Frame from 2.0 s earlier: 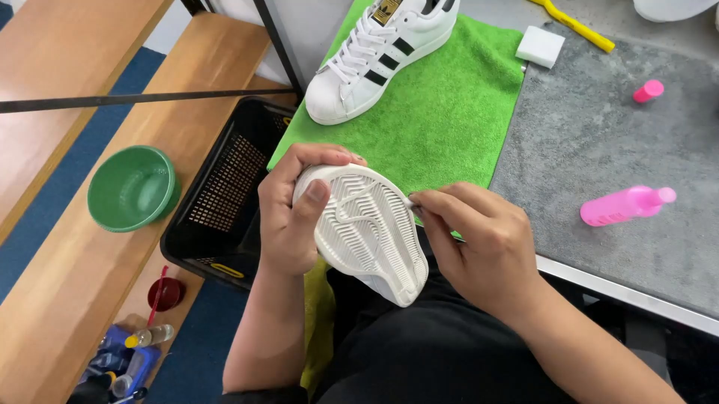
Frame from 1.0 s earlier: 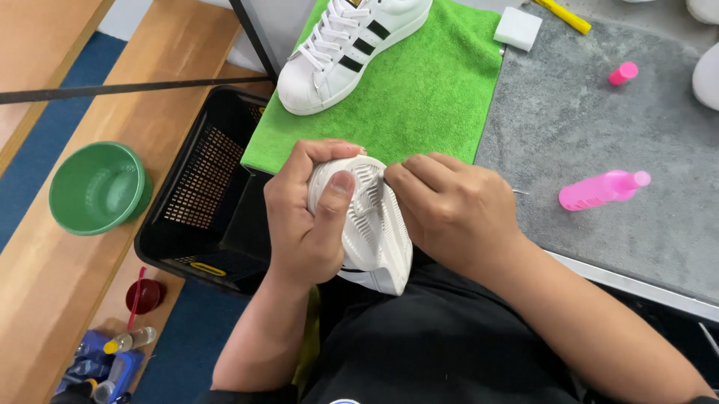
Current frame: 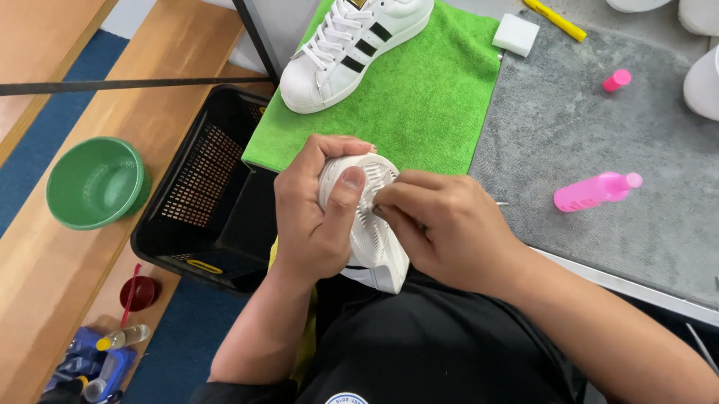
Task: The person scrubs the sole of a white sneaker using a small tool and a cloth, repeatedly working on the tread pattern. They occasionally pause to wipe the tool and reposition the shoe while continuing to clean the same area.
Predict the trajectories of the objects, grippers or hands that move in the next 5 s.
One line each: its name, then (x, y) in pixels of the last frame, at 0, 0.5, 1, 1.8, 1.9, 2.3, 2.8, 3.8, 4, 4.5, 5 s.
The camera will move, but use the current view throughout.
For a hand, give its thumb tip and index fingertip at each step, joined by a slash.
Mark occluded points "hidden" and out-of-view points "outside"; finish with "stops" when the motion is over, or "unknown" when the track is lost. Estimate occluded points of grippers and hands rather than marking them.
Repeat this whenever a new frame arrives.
white sneaker with black stripes: (368, 224) (366, 222) (355, 214) (364, 218) (367, 216) (366, 220) (363, 220) (364, 222) (364, 226) (362, 224) (356, 209)
thin metal pick wrapped in white cloth: (376, 209) (370, 214) (401, 178) (384, 179) (385, 171) (386, 177) (372, 192) (369, 205) (376, 205) (376, 201) (390, 173)
left hand: (354, 170)/(364, 151) (359, 175)/(367, 152) (318, 161)/(336, 146) (340, 173)/(351, 153) (345, 167)/(353, 148) (342, 175)/(354, 155) (343, 167)/(354, 148) (348, 168)/(358, 148) (349, 173)/(360, 152) (345, 167)/(358, 149) (319, 158)/(333, 142)
right hand: (383, 206)/(381, 214) (394, 220)/(394, 226) (405, 178)/(401, 179) (393, 175)/(397, 188) (393, 166)/(397, 179) (393, 172)/(395, 183) (381, 192)/(382, 198) (393, 201)/(398, 221) (382, 203)/(386, 217) (381, 200)/(383, 209) (396, 172)/(393, 171)

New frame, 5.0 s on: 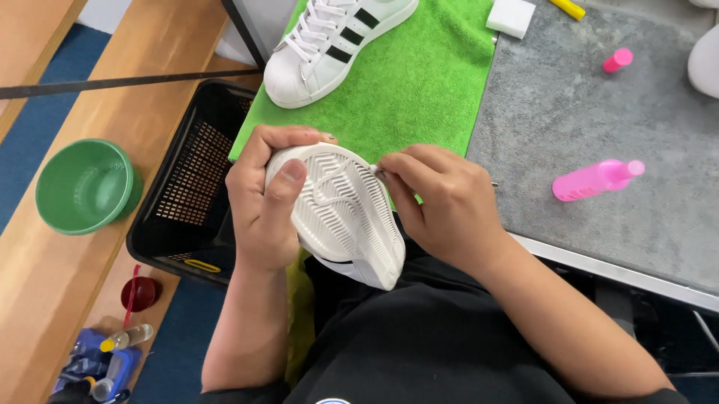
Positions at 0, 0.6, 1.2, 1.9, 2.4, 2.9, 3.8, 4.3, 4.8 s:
white sneaker with black stripes: (340, 213) (351, 216) (356, 220) (345, 215) (348, 215) (345, 215) (336, 218) (339, 214) (331, 217)
thin metal pick wrapped in white cloth: (377, 172) (371, 169) (384, 165) (372, 175) (354, 181) (353, 178) (344, 199) (346, 186) (385, 189)
left hand: (297, 163)/(314, 142) (319, 167)/(330, 145) (335, 172)/(341, 148) (291, 171)/(306, 147) (309, 162)/(321, 139) (307, 161)/(319, 141) (313, 160)/(328, 144) (313, 157)/(327, 140) (267, 179)/(293, 158)
right hand: (383, 171)/(380, 170) (380, 167)/(391, 182) (394, 165)/(390, 174) (377, 176)/(381, 178) (378, 180)/(380, 194) (373, 179)/(380, 192) (373, 198)/(379, 212) (364, 195)/(382, 201) (400, 190)/(378, 179)

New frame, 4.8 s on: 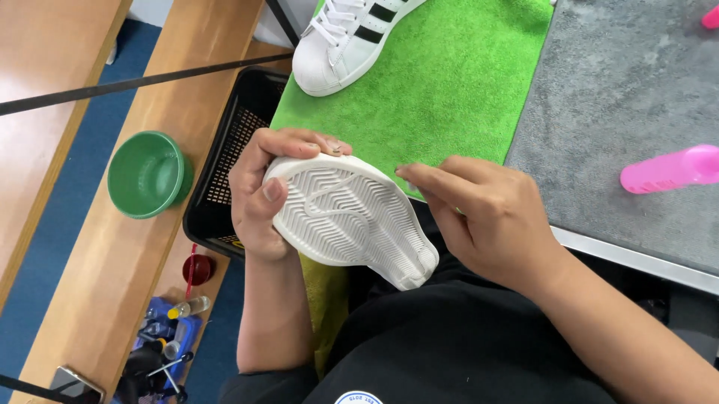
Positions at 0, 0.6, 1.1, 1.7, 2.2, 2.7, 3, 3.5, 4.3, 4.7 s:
white sneaker with black stripes: (348, 219) (342, 220) (350, 218) (353, 219) (358, 216) (366, 213) (365, 212) (370, 212) (380, 224) (373, 219)
thin metal pick wrapped in white cloth: (411, 185) (397, 220) (399, 196) (379, 193) (421, 173) (399, 174) (403, 167) (405, 168) (413, 174) (409, 175)
left hand: (280, 182)/(310, 157) (277, 187)/(307, 161) (286, 180)/(316, 152) (319, 184)/(340, 154) (317, 179)/(340, 152) (318, 178)/(340, 151) (325, 174)/(344, 149) (339, 174)/(351, 148) (348, 184)/(360, 153) (342, 180)/(356, 152)
right hand: (428, 185)/(403, 174) (402, 219)/(387, 191) (410, 204)/(407, 190) (404, 190)/(397, 200) (428, 172)/(426, 173) (406, 176)/(409, 174) (415, 168)/(415, 175) (425, 167)/(430, 191) (422, 171)/(423, 180) (420, 169)/(423, 178)

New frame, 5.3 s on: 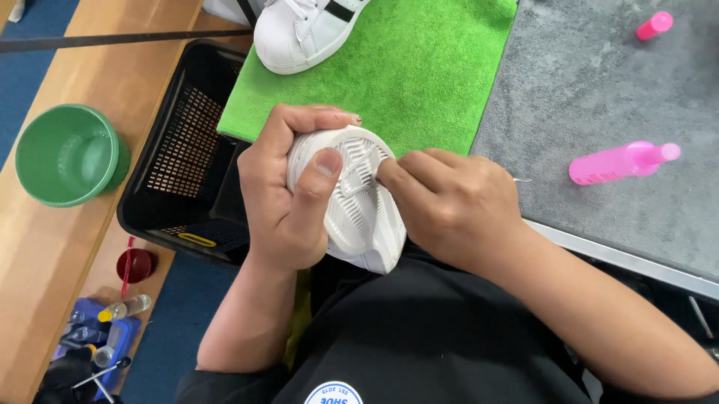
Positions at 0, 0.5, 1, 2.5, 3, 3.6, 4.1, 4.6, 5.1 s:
white sneaker with black stripes: (355, 200) (354, 202) (354, 203) (352, 202) (355, 201) (355, 202) (359, 208) (349, 211) (280, 220)
thin metal pick wrapped in white cloth: (377, 177) (377, 177) (370, 186) (386, 180) (373, 176) (366, 173) (366, 177) (424, 166) (511, 208)
left hand: (329, 152)/(341, 129) (327, 153)/(340, 125) (335, 159)/(346, 131) (331, 154)/(343, 129) (333, 153)/(344, 127) (335, 152)/(346, 123) (342, 155)/(352, 125) (315, 155)/(335, 127) (174, 146)/(226, 124)
right hand: (413, 167)/(391, 178) (389, 177)/(391, 180) (382, 184)/(378, 184) (399, 174)/(397, 181) (385, 176)/(392, 182) (400, 168)/(399, 187) (401, 181)/(402, 193) (409, 166)/(403, 174) (519, 204)/(513, 207)

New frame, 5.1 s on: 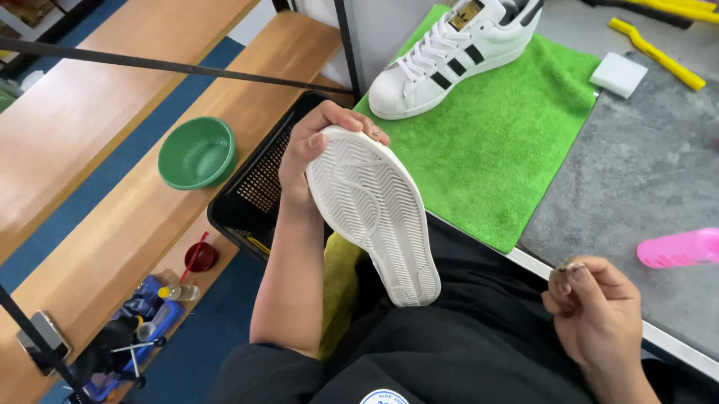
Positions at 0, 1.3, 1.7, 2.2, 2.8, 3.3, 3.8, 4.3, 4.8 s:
white sneaker with black stripes: (371, 211) (412, 216) (440, 218) (433, 225) (437, 224) (437, 221) (439, 219) stops
thin metal pick wrapped in white cloth: (565, 273) (557, 253) (509, 194) (489, 196) (488, 186) (482, 184) (491, 186) (500, 190) (497, 192)
left hand: (324, 138)/(355, 134) (394, 131)/(420, 120) (452, 164)/(467, 146) (477, 185)/(473, 174) (482, 188)/(481, 168) (480, 178)/(476, 169) (478, 178)/(480, 166) (478, 171)/(485, 170) (485, 184)/(485, 186)
right hand: (574, 270)/(568, 272) (550, 254)/(548, 233) (497, 196)/(500, 178) (473, 198)/(483, 176) (485, 187)/(477, 179) (489, 189)/(477, 190) (497, 183)/(488, 178) (500, 186)/(510, 164) (497, 187)/(494, 175)

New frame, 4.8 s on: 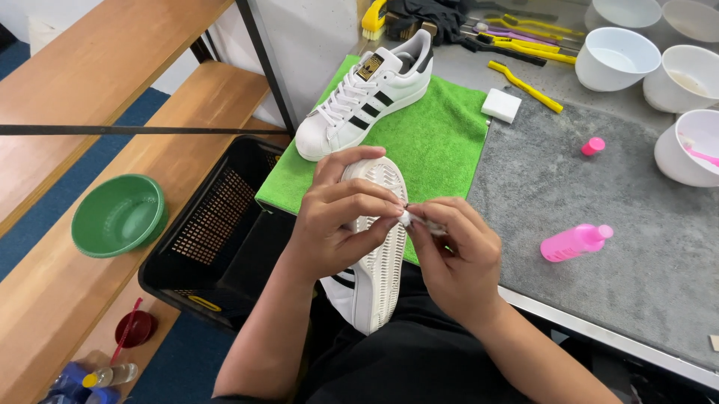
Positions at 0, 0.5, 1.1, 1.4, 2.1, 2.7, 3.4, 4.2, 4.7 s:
white sneaker with black stripes: (371, 250) (374, 252) (362, 231) (363, 230) (360, 233) (371, 235) (381, 239) (376, 242) (374, 241)
thin metal pick wrapped in white cloth: (416, 221) (415, 220) (400, 222) (397, 213) (382, 220) (386, 226) (398, 220) (388, 217) (392, 225)
left hand: (402, 217)/(402, 218) (406, 220)/(402, 231) (346, 188)/(353, 160) (340, 194)/(340, 170) (334, 216)/(337, 190) (360, 213)/(366, 190) (372, 218)/(385, 193) (370, 218)/(383, 193) (363, 219)/(376, 193)
right hand: (415, 216)/(410, 206) (425, 221)/(415, 220) (400, 216)/(396, 216) (404, 212)/(394, 209) (391, 229)/(382, 214) (393, 229)/(393, 229) (408, 225)/(416, 237) (394, 221)/(402, 226) (398, 227)/(404, 231)

